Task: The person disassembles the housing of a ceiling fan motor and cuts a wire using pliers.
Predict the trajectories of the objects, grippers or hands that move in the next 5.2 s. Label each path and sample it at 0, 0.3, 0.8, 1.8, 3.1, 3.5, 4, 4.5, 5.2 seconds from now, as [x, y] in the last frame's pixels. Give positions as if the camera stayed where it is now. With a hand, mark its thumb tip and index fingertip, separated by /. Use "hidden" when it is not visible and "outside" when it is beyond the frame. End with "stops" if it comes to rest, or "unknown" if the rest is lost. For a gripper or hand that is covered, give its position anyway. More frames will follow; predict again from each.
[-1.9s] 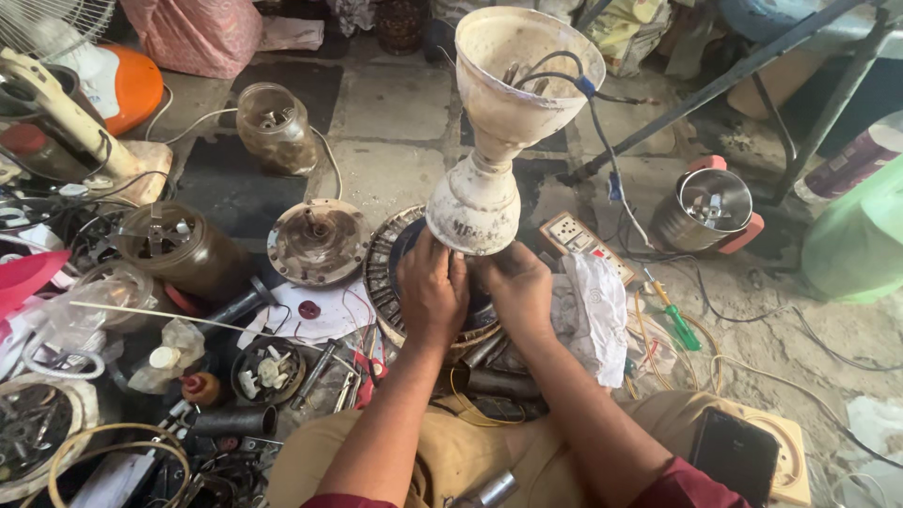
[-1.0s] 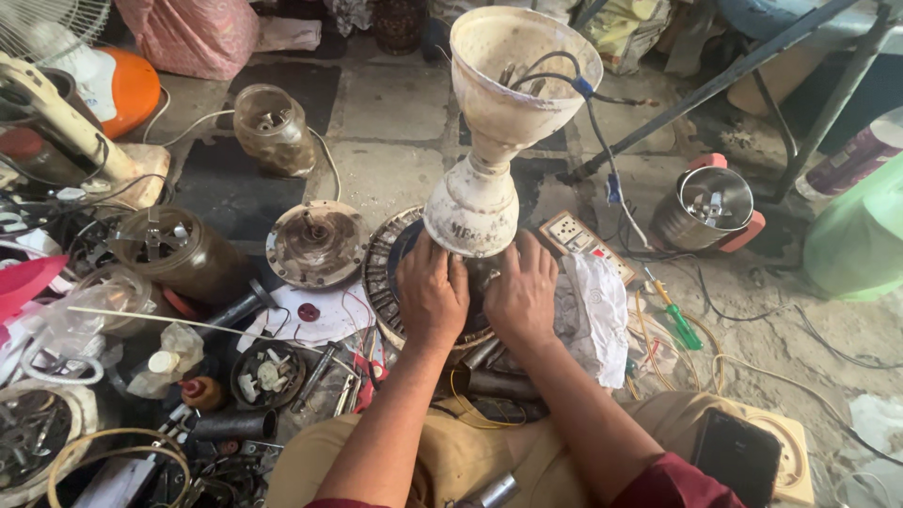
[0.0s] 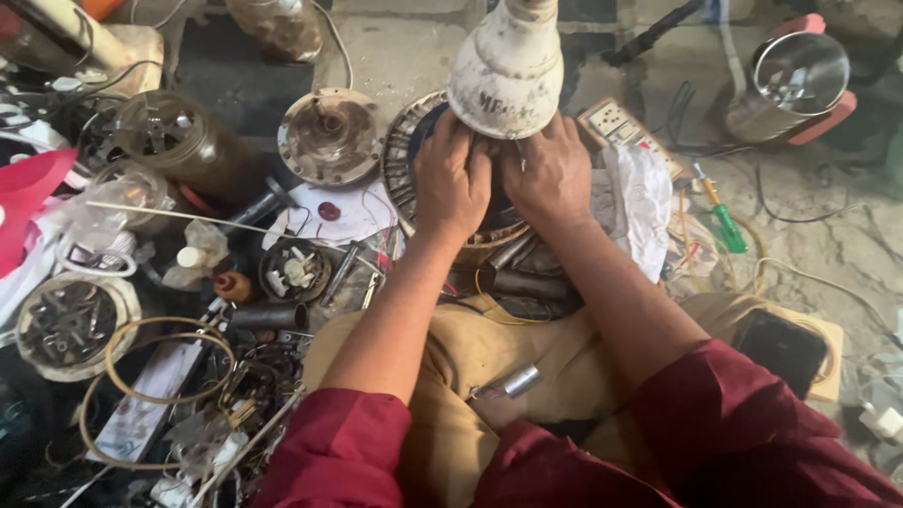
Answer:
ceiling fan motor with downrod and cream canopies: [502, 92] [504, 97] [494, 96] [484, 118] [463, 120] [462, 121] [465, 111] [480, 93] [479, 90]
red-handled pliers: hidden hidden hidden hidden [545, 169] [565, 138] [588, 151] [579, 164] [564, 188]
left hand: [481, 143]/[477, 111] [482, 148]/[484, 115] [487, 148]/[485, 115] [494, 155]/[483, 125] [503, 153]/[494, 126] [499, 156]/[482, 134] [498, 152]/[472, 132] [500, 149]/[468, 113] [499, 153]/[470, 113]
right hand: [503, 149]/[510, 115] [496, 150]/[508, 116] [588, 200]/[633, 163] [533, 210]/[541, 191] [543, 186]/[544, 183] [557, 151]/[560, 157] [578, 187]/[573, 174] [628, 205]/[588, 146] [600, 218]/[564, 159]

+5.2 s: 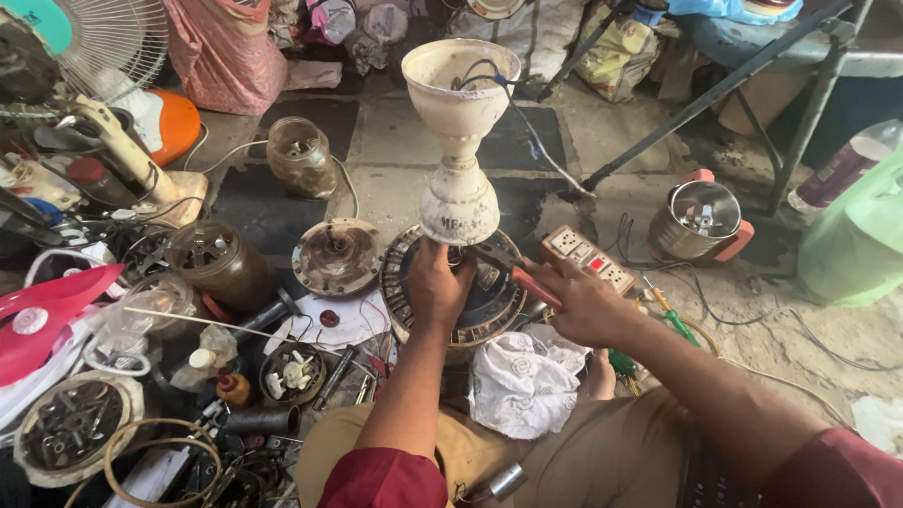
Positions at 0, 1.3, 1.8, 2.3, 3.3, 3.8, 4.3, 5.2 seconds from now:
red-handled pliers: [528, 281] [529, 263] [525, 266] [528, 264] [563, 370] [536, 426] [537, 415] [525, 279]
left hand: [475, 254]/[452, 224] [473, 258]/[453, 225] [473, 253]/[451, 226] [472, 255]/[451, 226] [464, 245]/[455, 242] [460, 245]/[456, 261] [471, 248]/[456, 243] [471, 249]/[459, 228]
right hand: [559, 305]/[526, 259] [566, 281]/[546, 249] [558, 308]/[531, 259] [570, 286]/[554, 258] [570, 409]/[564, 380] [525, 460]/[516, 439] [526, 457]/[517, 431] [557, 321]/[535, 268]

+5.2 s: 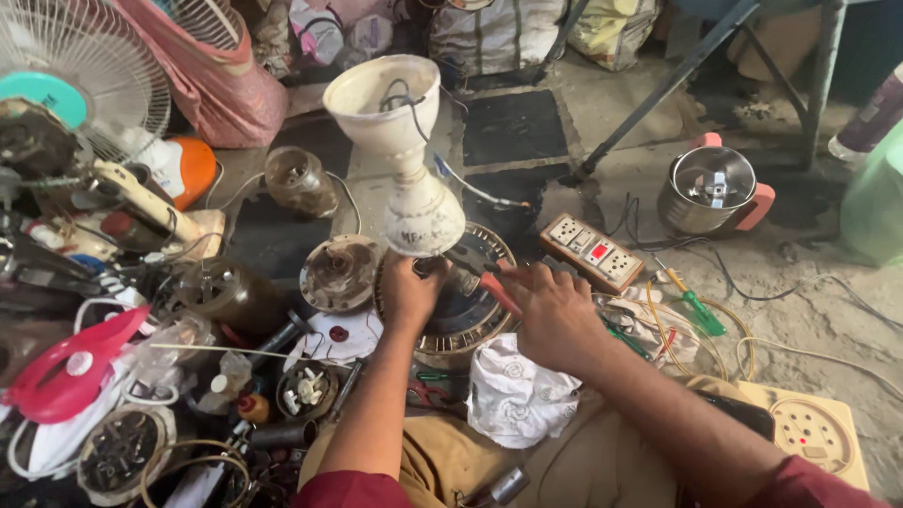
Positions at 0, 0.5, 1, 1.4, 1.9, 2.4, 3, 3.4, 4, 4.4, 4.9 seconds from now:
red-handled pliers: [494, 285] [494, 277] [480, 268] [486, 274] [490, 266] [487, 264] [506, 281] [495, 273] [488, 265] [493, 259] [527, 293]
right hand: [530, 324]/[504, 273] [519, 311]/[490, 260] [528, 309]/[490, 262] [527, 305]/[484, 261] [531, 291]/[497, 251] [530, 298]/[500, 263] [539, 310]/[506, 265] [531, 302]/[495, 257] [529, 290]/[502, 248] [535, 297]/[496, 256] [547, 341]/[540, 287]

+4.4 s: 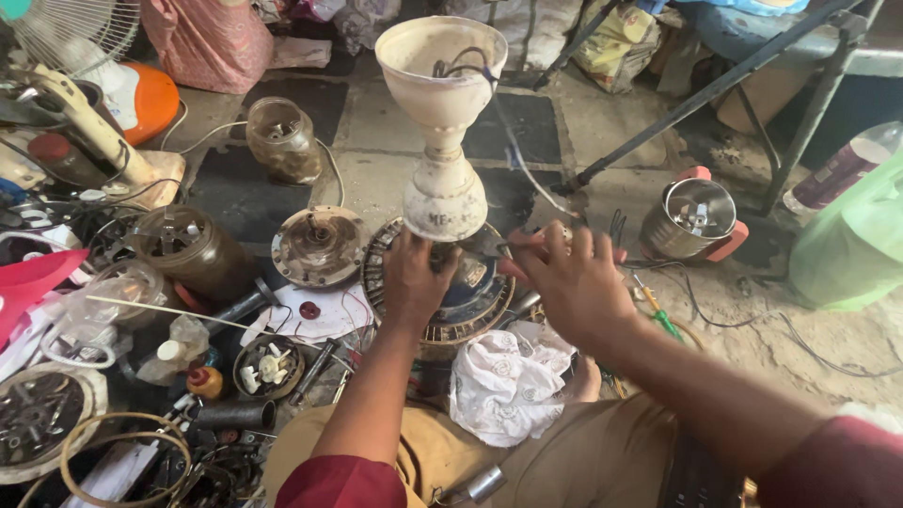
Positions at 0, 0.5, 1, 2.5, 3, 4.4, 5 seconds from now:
ceiling fan motor with downrod and cream canopies: [444, 203] [451, 203] [449, 208] [455, 210] [452, 211] [452, 207] [483, 197]
red-handled pliers: [516, 255] [534, 296] [516, 387] stops
left hand: [461, 253]/[436, 220] [467, 251]/[441, 222] [469, 261]/[440, 226] [462, 267]/[444, 225] [462, 270]/[442, 225] [437, 230]/[429, 216] [460, 239]/[441, 218]
right hand: [548, 300]/[513, 253] [543, 346]/[544, 291] [497, 303]/[512, 283] [465, 244]/[474, 223] [473, 247]/[477, 234] [445, 225]/[458, 209] [489, 218]/[491, 206]

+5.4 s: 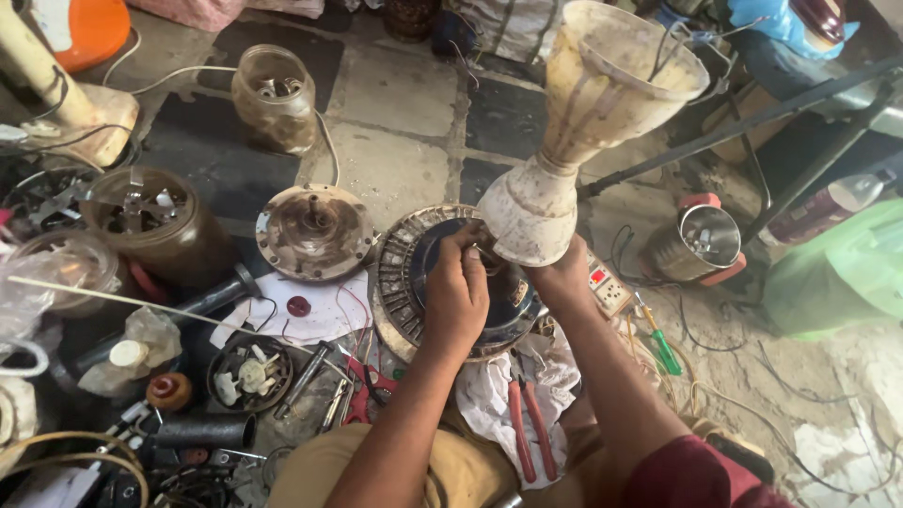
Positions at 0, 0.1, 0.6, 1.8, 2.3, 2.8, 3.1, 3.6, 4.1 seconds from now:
ceiling fan motor with downrod and cream canopies: [529, 216] [533, 216] [538, 209] [533, 206] [535, 204] [538, 207] [546, 210] stops
left hand: [472, 249]/[474, 230] [474, 247]/[476, 228] [469, 234]/[468, 228] [467, 230]/[469, 228] [469, 230]/[469, 229] [473, 231]/[473, 228] [480, 234]/[478, 229] [482, 229]/[480, 226] [493, 246]/[494, 231]
right hand: [511, 247]/[517, 223] [505, 250]/[515, 226] [522, 246]/[523, 221] [516, 245]/[510, 231] [518, 242]/[512, 231] [518, 244]/[515, 230] [524, 245]/[517, 229] [531, 251]/[523, 237] [531, 250]/[524, 235]

